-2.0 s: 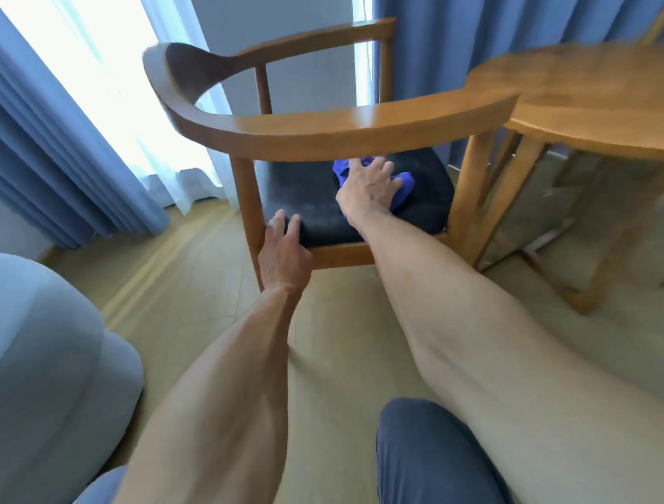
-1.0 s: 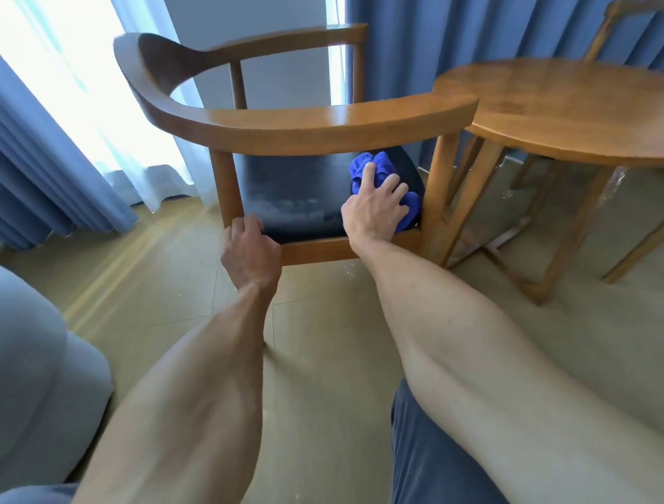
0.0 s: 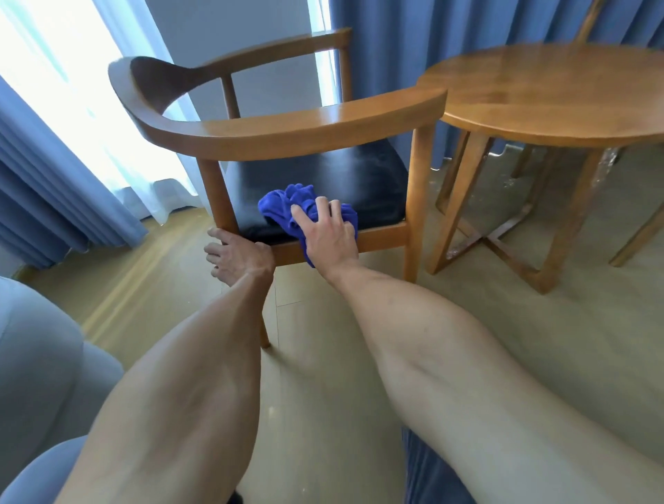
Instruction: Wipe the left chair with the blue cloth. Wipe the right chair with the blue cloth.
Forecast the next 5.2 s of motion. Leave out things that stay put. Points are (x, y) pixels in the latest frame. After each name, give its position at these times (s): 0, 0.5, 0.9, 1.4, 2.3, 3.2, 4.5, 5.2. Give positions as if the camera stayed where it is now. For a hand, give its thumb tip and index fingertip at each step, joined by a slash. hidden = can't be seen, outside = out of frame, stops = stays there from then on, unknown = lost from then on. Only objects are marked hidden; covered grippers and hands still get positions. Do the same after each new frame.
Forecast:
blue cloth: (306, 215) (374, 202) (363, 209) (264, 226) (326, 206) (375, 211) (611, 160) outside
left hand: (253, 247)/(208, 233) (255, 258)/(214, 238) (245, 262)/(211, 237) (232, 269)/(223, 243) (257, 252)/(213, 243) (285, 237)/(280, 227) (584, 95)/(563, 147) outside
right hand: (314, 231)/(304, 207) (380, 223)/(374, 192) (359, 234)/(352, 200) (253, 238)/(240, 212) (324, 205)/(323, 183) (375, 224)/(376, 193) (662, 141)/(637, 125) outside

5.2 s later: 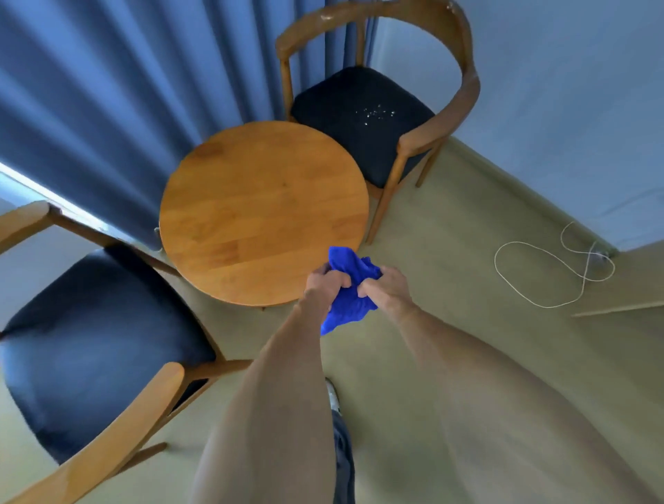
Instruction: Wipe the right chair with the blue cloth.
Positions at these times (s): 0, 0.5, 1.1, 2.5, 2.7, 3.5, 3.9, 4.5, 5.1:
blue cloth: (350, 287) (411, 187) (453, 101) (461, 87) (462, 84) (466, 67) (465, 64) (452, 12) (417, 1)
left hand: (347, 284)/(348, 273) (400, 184)/(402, 176) (438, 111)/(435, 106) (403, 118)/(402, 132) (404, 118)/(405, 126) (406, 114)/(403, 124) (407, 125)/(409, 135) (438, 70)/(437, 81) (396, 60)/(386, 70)
right hand: (361, 291)/(365, 284) (444, 183)/(441, 184) (465, 112)/(454, 99) (449, 90)/(479, 84) (448, 89)/(479, 82) (455, 76)/(480, 60) (455, 73)/(480, 59) (444, 18)/outside (402, 6)/outside

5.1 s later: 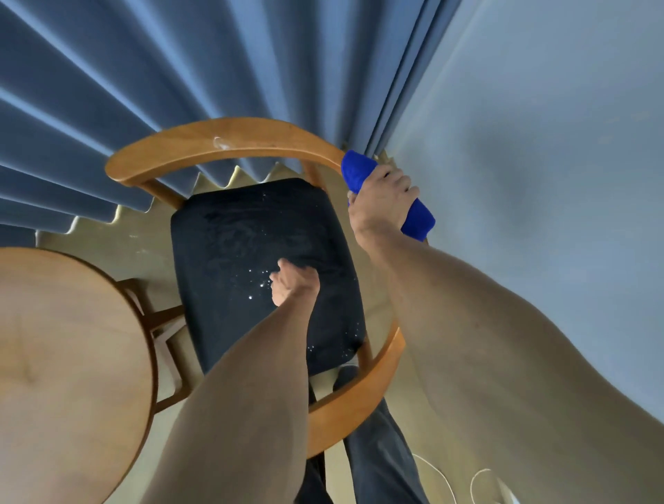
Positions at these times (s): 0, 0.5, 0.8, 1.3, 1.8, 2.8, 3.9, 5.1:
blue cloth: (386, 195) (336, 166) (307, 154) (211, 145) (144, 170) (272, 146) (380, 205) (370, 373)
left hand: (300, 271)/(289, 268) (233, 233)/(221, 232) (203, 222)/(172, 213) (179, 227)/(150, 223) (157, 258)/(135, 261) (218, 247)/(202, 240) (287, 284)/(272, 272) (231, 400)/(223, 381)
right hand: (355, 193)/(391, 178) (305, 145)/(338, 142) (275, 137)/(305, 125) (169, 139)/(196, 114) (115, 188)/(115, 173) (243, 145)/(266, 119) (363, 213)/(386, 175) (345, 372)/(388, 364)

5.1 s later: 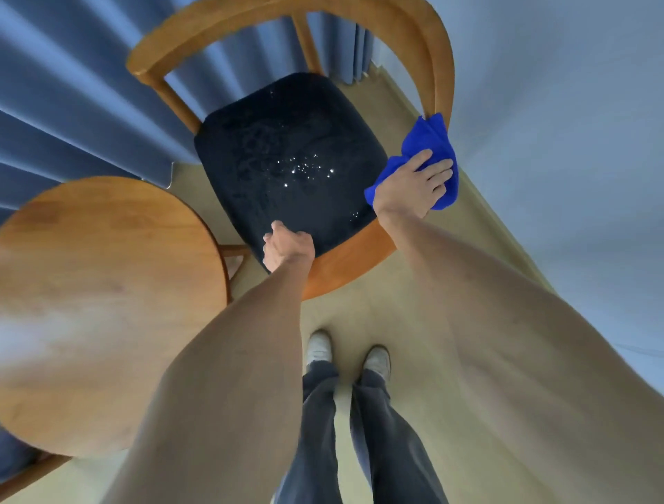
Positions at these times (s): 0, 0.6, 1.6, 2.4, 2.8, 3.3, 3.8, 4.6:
blue cloth: (417, 168) (322, 245) (350, 229) (413, 140) (409, 92) (383, 39) (353, 1) (244, 14)
left hand: (293, 236)/(281, 229) (263, 257)/(267, 252) (343, 233)/(330, 244) (422, 148)/(408, 160) (410, 94)/(414, 98) (409, 22)/(398, 42) outside/(357, 5) (246, 12)/(245, 12)
right hand: (392, 179)/(432, 152) (315, 247)/(328, 241) (435, 215)/(436, 214) (475, 148)/(455, 159) (475, 134)/(453, 145) (464, 42)/(466, 45) outside (320, 6)/outside

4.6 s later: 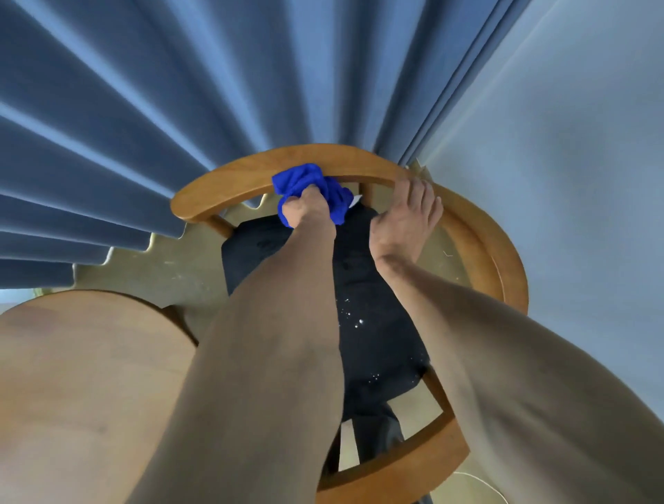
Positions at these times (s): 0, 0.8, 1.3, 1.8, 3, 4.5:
blue cloth: (312, 193) (172, 230) (290, 225) (359, 264) (184, 195) (200, 193)
left hand: (315, 192)/(314, 191) (175, 234)/(168, 238) (283, 228)/(280, 221) (346, 263)/(356, 262) (157, 222)/(166, 215) (185, 232)/(201, 230)
right hand: (396, 220)/(404, 181) (342, 246)/(343, 215) (356, 232)/(345, 244) (385, 250)/(357, 253) (149, 134)/(168, 147) (166, 180)/(194, 179)

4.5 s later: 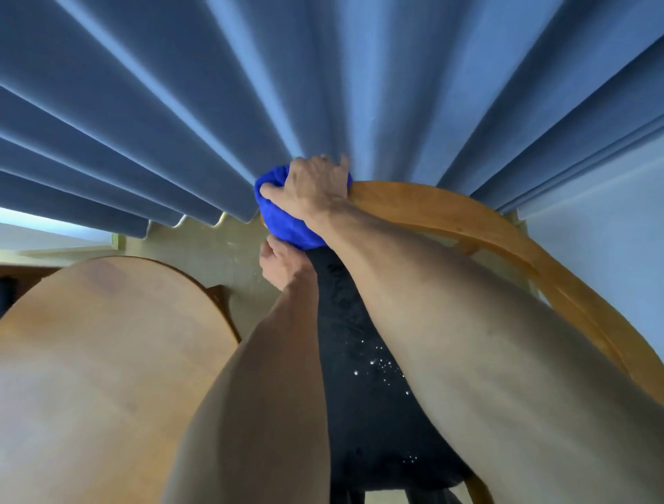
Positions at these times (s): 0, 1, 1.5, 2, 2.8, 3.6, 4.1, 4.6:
blue cloth: (298, 205) (481, 220) (565, 289) (634, 360) outside outside outside outside
left hand: (269, 240)/(284, 240) (422, 199)/(420, 189) (506, 245)/(493, 213) (557, 318)/(558, 280) (527, 498)/(533, 495) outside outside outside
right hand: (269, 182)/(297, 189) (491, 182)/(508, 208) (589, 250)/(592, 283) outside/(633, 356) outside outside outside outside

